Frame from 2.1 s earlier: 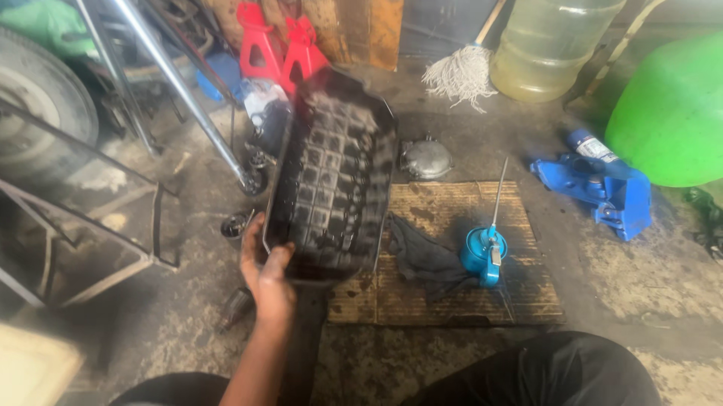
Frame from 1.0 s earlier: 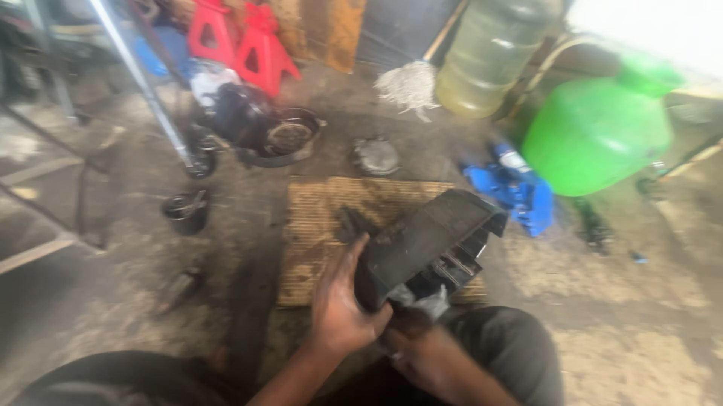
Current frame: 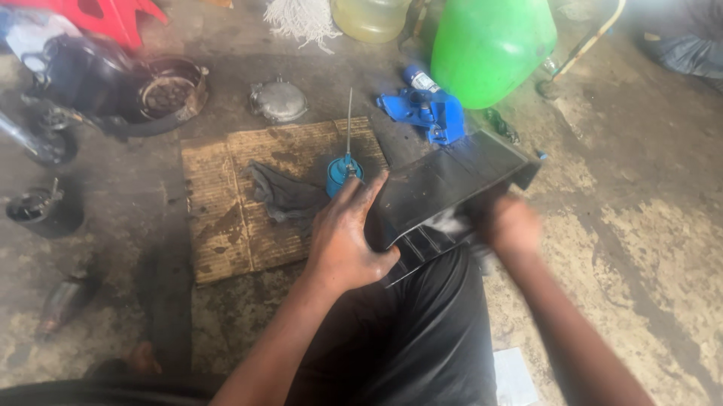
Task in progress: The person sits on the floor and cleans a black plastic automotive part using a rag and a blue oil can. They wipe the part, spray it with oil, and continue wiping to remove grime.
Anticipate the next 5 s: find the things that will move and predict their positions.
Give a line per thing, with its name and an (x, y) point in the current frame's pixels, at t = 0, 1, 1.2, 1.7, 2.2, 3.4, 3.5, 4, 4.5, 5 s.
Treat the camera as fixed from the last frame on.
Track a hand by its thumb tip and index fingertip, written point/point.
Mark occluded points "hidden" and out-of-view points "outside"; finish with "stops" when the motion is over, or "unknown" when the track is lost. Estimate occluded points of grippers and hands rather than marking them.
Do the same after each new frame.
black plastic ribbed cover: (450, 201) (449, 205) (448, 197) (421, 203) (419, 201) (421, 213) (429, 206) (416, 210) (416, 207) (415, 213)
light grey wiping rag: (463, 219) (476, 227) (436, 251) (453, 207) (403, 243) (455, 208) (439, 234) (486, 209) (417, 244) (508, 189)
left hand: (393, 251)/(383, 172) (395, 258)/(385, 176) (398, 257)/(384, 176) (373, 243)/(362, 178) (357, 243)/(350, 181) (365, 249)/(362, 184) (370, 245)/(365, 182) (359, 246)/(352, 184) stops
right hand: (479, 217)/(487, 219) (478, 210)/(494, 218) (410, 286)/(414, 283) (455, 199)/(472, 194) (410, 247)/(415, 231) (419, 220)/(450, 181) (397, 250)/(425, 209) (467, 210)/(478, 182) (374, 271)/(382, 257) (483, 215)/(485, 197)

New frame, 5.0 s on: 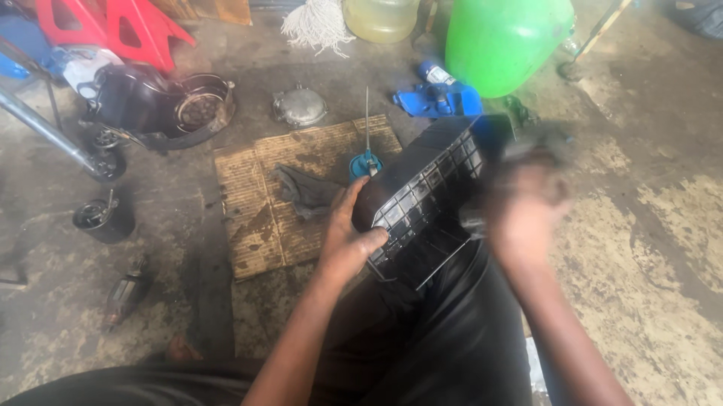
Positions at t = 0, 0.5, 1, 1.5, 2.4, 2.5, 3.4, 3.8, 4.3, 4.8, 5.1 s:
black plastic ribbed cover: (432, 197) (432, 189) (434, 189) (436, 195) (435, 196) (437, 201) (440, 199) (439, 203) (443, 205) stops
light grey wiping rag: (522, 169) (430, 245) (489, 257) (499, 207) (424, 243) (478, 194) (389, 268) (445, 214) (475, 198) (505, 182) (418, 245)
left hand: (384, 234)/(370, 177) (376, 230)/(365, 176) (371, 224)/(364, 174) (382, 229)/(372, 173) (385, 238)/(368, 179) (388, 238)/(373, 175) (383, 241)/(371, 178) (384, 244)/(373, 180) (387, 240)/(375, 175) (383, 241)/(374, 178) (390, 239)/(380, 177)
right hand: (500, 196)/(500, 179) (424, 270)/(412, 251) (520, 257)/(539, 227) (522, 202)/(534, 181) (432, 250)/(426, 232) (466, 196)/(474, 192) (403, 287)/(394, 273) (446, 231)/(438, 222) (483, 207)/(472, 206) (499, 204)/(487, 206) (408, 291)/(393, 284)

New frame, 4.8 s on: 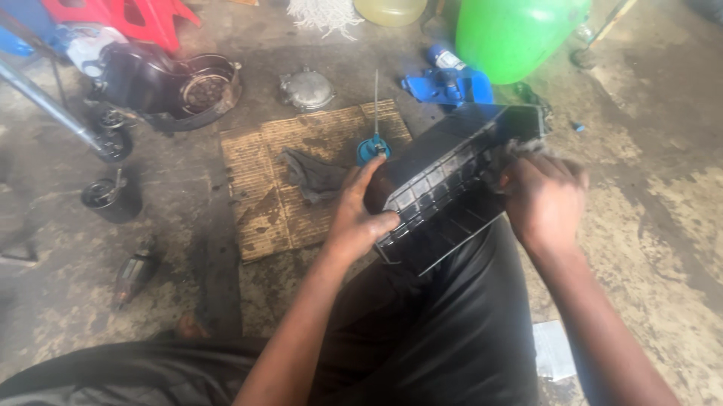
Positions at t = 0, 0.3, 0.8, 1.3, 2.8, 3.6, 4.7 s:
black plastic ribbed cover: (452, 184) (457, 182) (452, 179) (448, 182) (450, 180) (455, 179) (469, 186)
light grey wiping rag: (517, 161) (427, 225) (484, 154) (530, 136) (440, 171) (412, 216) (406, 205)
left hand: (394, 218)/(386, 155) (401, 217)/(392, 154) (391, 214)/(386, 155) (388, 214)/(384, 155) (372, 219)/(379, 160) (373, 221)/(380, 160) (368, 224)/(387, 173)
right hand: (511, 184)/(499, 185) (417, 270)/(402, 263) (498, 154)/(492, 144) (540, 165)/(540, 150) (420, 216)/(403, 206) (394, 259)/(387, 245) (402, 217)/(390, 193)

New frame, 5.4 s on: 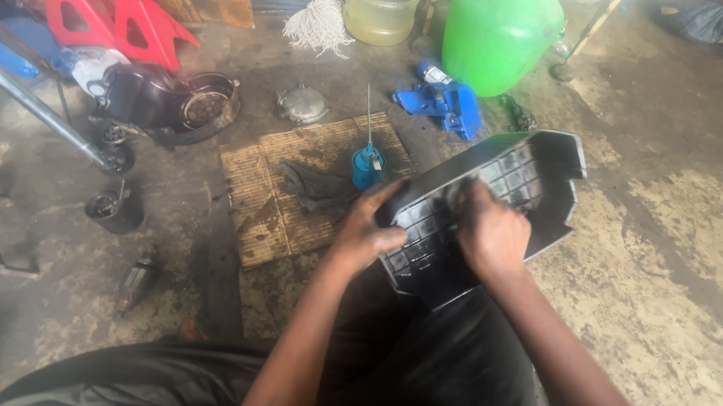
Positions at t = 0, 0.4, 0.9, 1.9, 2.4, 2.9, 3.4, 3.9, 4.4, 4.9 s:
black plastic ribbed cover: (480, 217) (485, 218) (480, 212) (496, 206) (491, 211) (475, 209) (465, 209) (449, 208) stops
light grey wiping rag: (468, 194) (458, 209) (480, 197) (438, 236) (427, 245) (425, 245) (488, 202) (463, 187) (496, 175) (413, 222)
left hand: (401, 239)/(400, 182) (408, 238)/(404, 181) (399, 236)/(404, 183) (418, 236)/(413, 173) (401, 233)/(411, 173) (395, 229)/(400, 169) (390, 226)/(392, 176) (368, 215)/(379, 180) (372, 213)/(377, 175) (372, 225)/(378, 176)
right hand: (470, 207)/(466, 200) (469, 210)/(460, 200) (489, 200)/(480, 197) (457, 267)/(437, 255) (419, 281)/(408, 268) (390, 287)/(389, 273) (458, 222)/(458, 212) (436, 204)/(457, 191) (479, 187)/(481, 186) (431, 237)/(427, 233)

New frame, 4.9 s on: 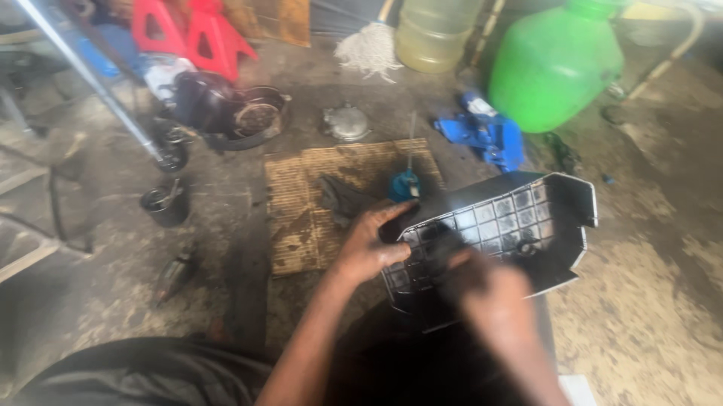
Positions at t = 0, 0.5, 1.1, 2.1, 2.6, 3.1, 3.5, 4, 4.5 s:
black plastic ribbed cover: (488, 246) (476, 244) (471, 237) (477, 243) (483, 240) (485, 247) (491, 245) (478, 252) (478, 242)
light grey wiping rag: (445, 255) (456, 257) (444, 263) (499, 206) (429, 251) (429, 273) (437, 283) (521, 212) (453, 266)
left hand: (404, 253)/(416, 204) (398, 255)/(405, 212) (399, 252)/(399, 210) (408, 240)/(416, 208) (408, 241)/(415, 209) (420, 243)/(424, 210) (422, 252)/(423, 211) (423, 255)/(427, 212) (413, 251)/(419, 209)
right hand: (462, 273)/(458, 269) (436, 282)/(430, 271) (433, 285)/(424, 281) (472, 224)/(462, 217) (403, 295)/(392, 287) (413, 312)/(408, 311) (411, 323)/(403, 312) (494, 235)/(521, 194) (439, 281)/(437, 258)

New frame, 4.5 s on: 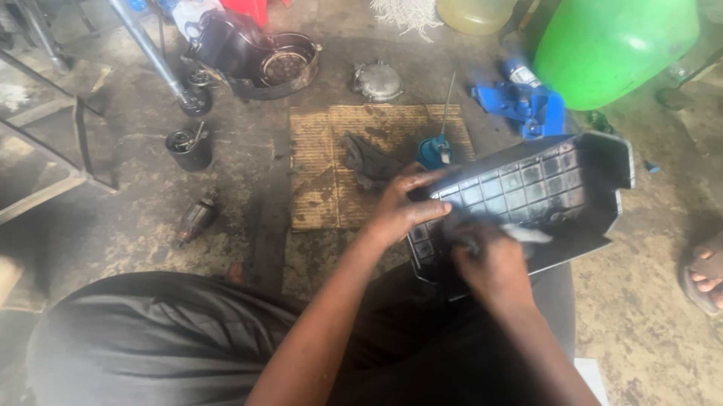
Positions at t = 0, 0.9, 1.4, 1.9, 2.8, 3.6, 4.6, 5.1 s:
black plastic ribbed cover: (517, 209) (510, 211) (516, 226) (532, 227) (530, 218) (531, 220) (534, 216) (586, 190)
light grey wiping rag: (483, 232) (469, 225) (565, 197) (565, 219) (559, 216) (547, 219) (521, 222) (619, 265)
left hand: (446, 213)/(455, 170) (436, 210)/(449, 173) (446, 228)/(473, 178) (451, 233)/(483, 180) (453, 230)/(484, 176) (449, 229)/(484, 178) (449, 226)/(478, 177) (493, 245)/(523, 139)
right hand: (467, 247)/(467, 224) (467, 240)/(466, 227) (547, 207)/(569, 183) (553, 227)/(570, 202) (553, 226)/(573, 186) (535, 240)/(552, 204) (517, 253)/(512, 209) (599, 278)/(645, 237)

